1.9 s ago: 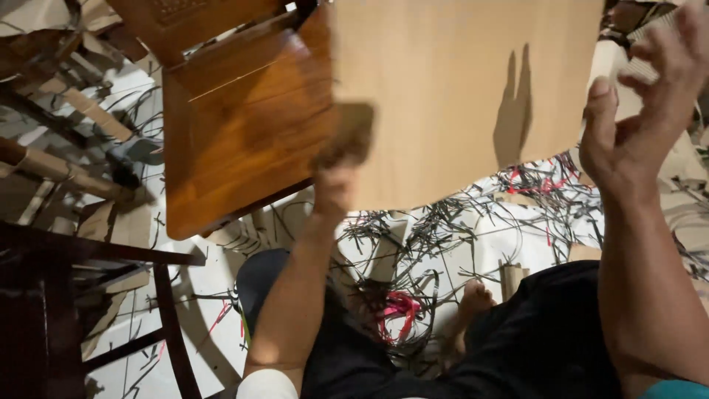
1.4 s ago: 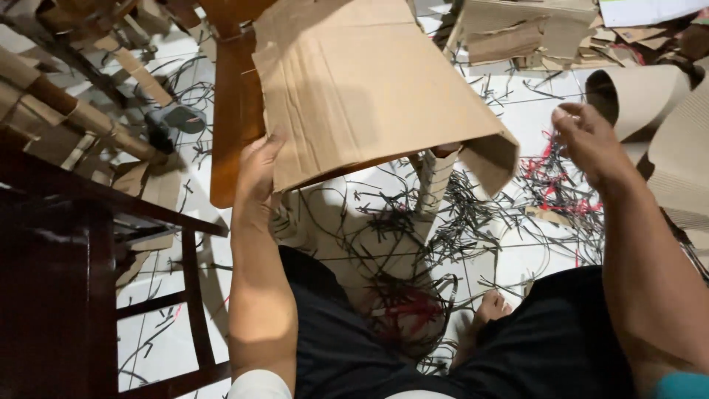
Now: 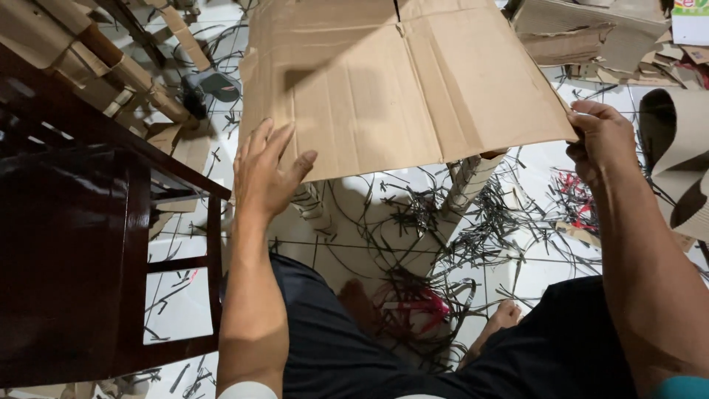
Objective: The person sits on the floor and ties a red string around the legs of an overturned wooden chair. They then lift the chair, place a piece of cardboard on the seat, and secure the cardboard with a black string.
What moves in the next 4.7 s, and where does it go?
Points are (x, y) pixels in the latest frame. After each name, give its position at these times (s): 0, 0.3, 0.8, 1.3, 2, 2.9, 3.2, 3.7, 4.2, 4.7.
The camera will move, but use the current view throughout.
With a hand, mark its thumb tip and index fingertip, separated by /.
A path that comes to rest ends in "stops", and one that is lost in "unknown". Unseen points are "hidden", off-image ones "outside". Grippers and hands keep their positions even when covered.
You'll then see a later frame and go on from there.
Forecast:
flat brown cardboard sheet: (393, 78) (414, 82) (535, 98) (616, 115) (609, 130) (447, 154) (437, 146) (462, 142) (435, 139) (388, 95)
left hand: (311, 148)/(292, 124) (315, 147)/(303, 129) (391, 124)/(378, 106) (462, 149)/(441, 116) (525, 275)/(539, 238) (242, 107)/(262, 114) (233, 103)/(252, 106) (346, 177)/(340, 172) (282, 107)/(248, 99) (351, 164)/(324, 130)
right hand: (571, 119)/(576, 109) (606, 120)/(586, 110) outside outside (555, 234)/(669, 203) (585, 205)/(550, 186) (606, 196)/(553, 184) (563, 188)/(569, 186) (454, 234)/(446, 219) (384, 203)/(378, 234)

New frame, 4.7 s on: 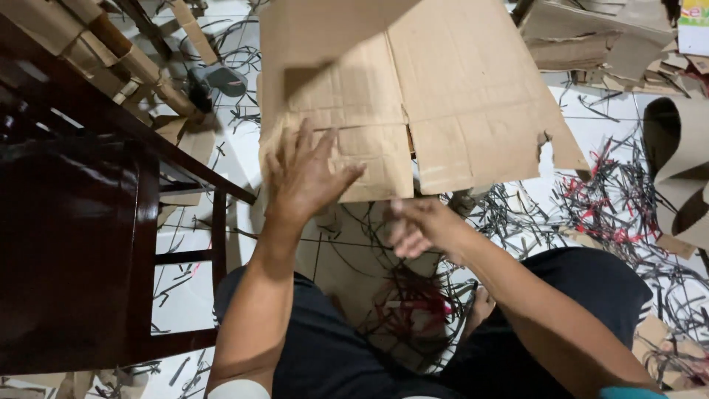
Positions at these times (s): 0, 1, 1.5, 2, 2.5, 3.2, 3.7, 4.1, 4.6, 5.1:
flat brown cardboard sheet: (404, 94) (388, 79) (390, 91) (393, 104) (397, 106) (388, 88) (386, 79) stops
left hand: (365, 162)/(337, 127) (329, 35)/(285, 27) (329, 13)/(284, 23) (301, 3)/(284, 34) (291, 6)/(279, 35) (301, 53)/(280, 51) (294, 68)/(285, 108) (293, 69)/(281, 103) (306, 99)/(290, 123) (299, 105)/(275, 124)
right hand: (396, 202)/(388, 233) (464, 36)/(499, 10) outside outside/(488, 5) outside (473, 24)/(511, 38) (486, 23)/(514, 54) (487, 53)/(524, 61) (500, 59)/(532, 79) (503, 57)/(532, 81)

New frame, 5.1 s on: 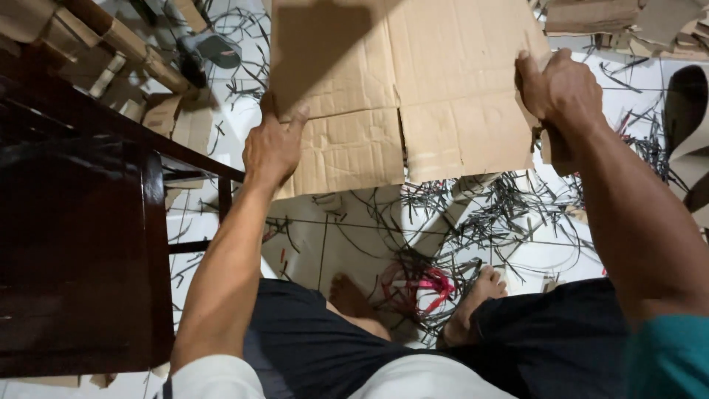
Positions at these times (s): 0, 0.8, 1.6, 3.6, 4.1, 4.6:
flat brown cardboard sheet: (397, 75) (399, 127) (402, 99) (403, 91) (403, 92) (397, 95)
left hand: (303, 107)/(278, 122) (285, 114)/(274, 153) (375, 190)/(355, 124) outside outside outside
right hand: (523, 49)/(553, 73) (548, 112)/(557, 137) (548, 82)/(558, 78) unknown

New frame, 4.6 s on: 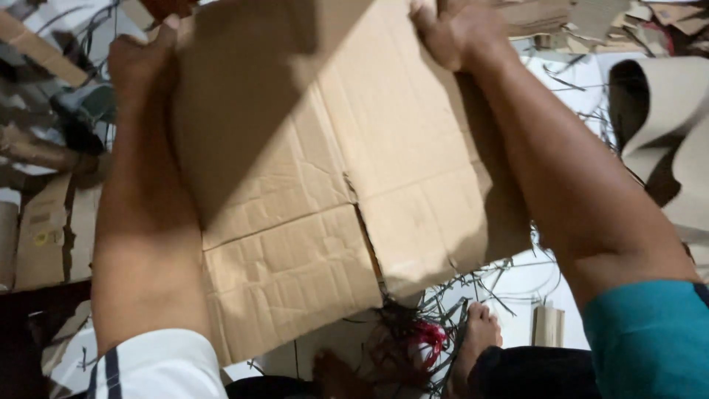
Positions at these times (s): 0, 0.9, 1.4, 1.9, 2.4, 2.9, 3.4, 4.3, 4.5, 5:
flat brown cardboard sheet: (343, 161) (335, 132) (317, 136) (297, 127) (294, 112) stops
black string: hidden hidden hidden hidden hidden hidden hidden outside outside (702, 398)
left hand: (177, 21)/(154, 44) (297, 257)/(251, 207) (296, 267)/(256, 218) (284, 246)/(268, 246) (471, 386)/(469, 381) (427, 352)/(421, 354) (434, 341)/(416, 331) (444, 329)/(425, 317) (450, 333)/(430, 320) (460, 346)/(445, 328)
right hand: (415, 9)/outside (455, 154)/(459, 139) (510, 285)/(526, 211) (530, 395)/(522, 369) (513, 377)/(504, 357) outside outside outside outside (691, 395)/(694, 394)

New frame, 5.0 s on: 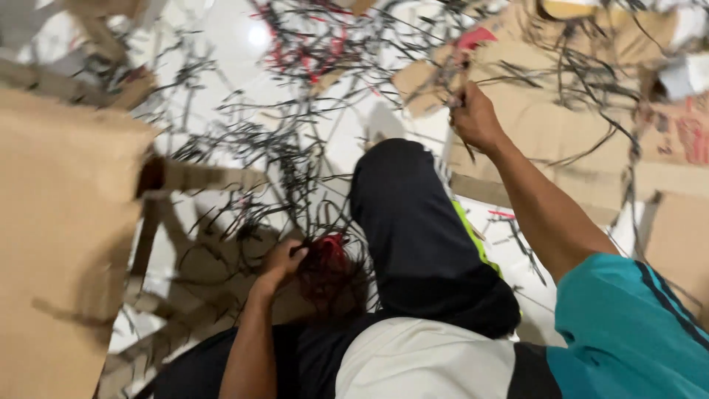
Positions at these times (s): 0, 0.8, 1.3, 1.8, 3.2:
black string: (461, 98) (156, 316) (69, 346) (20, 340) (63, 266)
left hand: (307, 249)/(302, 244) (176, 325)/(165, 318) outside outside outside
right hand: (454, 104)/(457, 101) (153, 314)/(163, 312) (141, 227)/(160, 229) (100, 131)/(118, 130) (149, 108)/(155, 116)

